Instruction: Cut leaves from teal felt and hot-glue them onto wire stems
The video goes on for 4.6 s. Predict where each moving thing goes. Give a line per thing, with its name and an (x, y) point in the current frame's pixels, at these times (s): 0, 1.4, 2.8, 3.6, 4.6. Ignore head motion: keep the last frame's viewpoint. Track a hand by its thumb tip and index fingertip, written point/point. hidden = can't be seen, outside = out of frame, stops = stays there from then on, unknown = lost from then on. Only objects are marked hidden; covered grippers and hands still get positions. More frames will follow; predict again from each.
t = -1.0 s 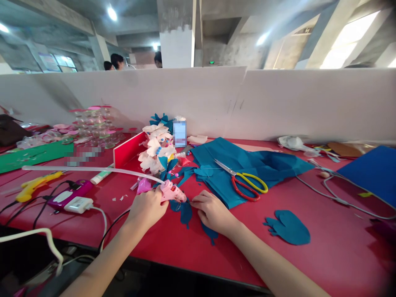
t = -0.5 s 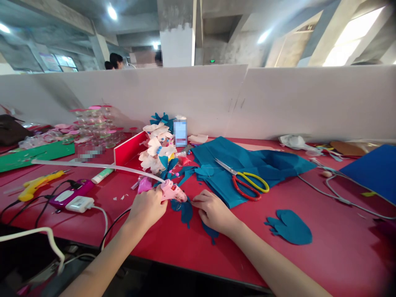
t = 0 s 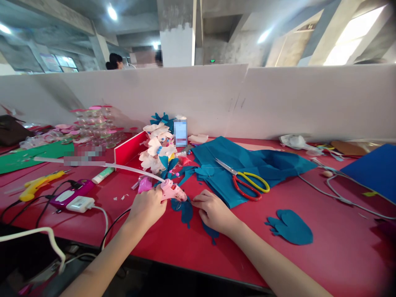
pink hot glue gun: (172, 191) (166, 190) (158, 189) stops
left hand: (161, 197)/(160, 192) (155, 197)/(155, 193) (148, 196)/(147, 199) (144, 196)/(141, 197) (145, 196)/(144, 197)

